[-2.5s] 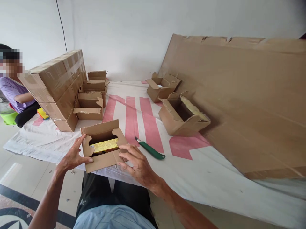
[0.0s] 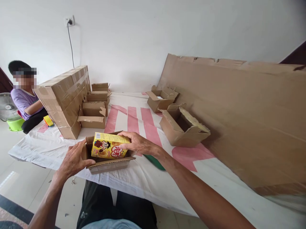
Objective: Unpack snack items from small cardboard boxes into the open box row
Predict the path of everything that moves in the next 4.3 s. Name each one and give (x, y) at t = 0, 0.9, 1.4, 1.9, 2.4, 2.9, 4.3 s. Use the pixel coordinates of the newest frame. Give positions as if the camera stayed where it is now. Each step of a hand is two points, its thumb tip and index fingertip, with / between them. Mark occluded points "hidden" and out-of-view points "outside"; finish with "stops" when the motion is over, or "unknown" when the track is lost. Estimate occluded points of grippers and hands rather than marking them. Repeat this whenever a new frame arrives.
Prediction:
yellow snack box: (110, 146) (107, 142) (98, 118) (98, 114) stops
left hand: (93, 160)/(89, 141) (98, 144)/(97, 138) (93, 125)/(90, 121) (95, 125)/(92, 119) (96, 125)/(94, 120) (97, 125)/(95, 120) (96, 123)/(94, 117)
right hand: (120, 147)/(115, 141) (108, 128)/(105, 118) (103, 120)/(99, 111) (102, 116)/(99, 107) (101, 119)/(98, 110) (101, 119)/(99, 111) (105, 119)/(100, 108)

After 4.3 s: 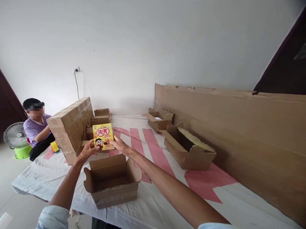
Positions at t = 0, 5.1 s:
yellow snack box: (103, 137) (100, 146)
left hand: (101, 147)/(99, 141) (101, 152)/(100, 153)

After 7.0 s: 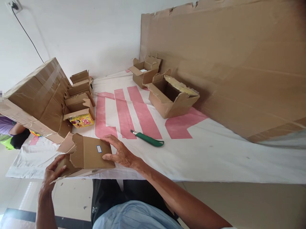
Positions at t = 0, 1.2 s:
small open cardboard box: (86, 155) (101, 153)
left hand: (66, 165)/(65, 156) (75, 161)/(74, 150)

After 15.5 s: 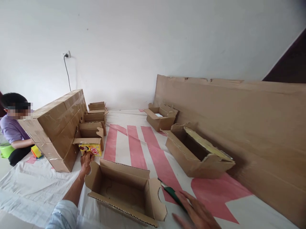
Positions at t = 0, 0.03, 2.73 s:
green utility knife: (173, 193) (173, 193) (111, 111)
right hand: (174, 211)/(167, 195) (177, 209)/(171, 196) (108, 110)/(110, 111)

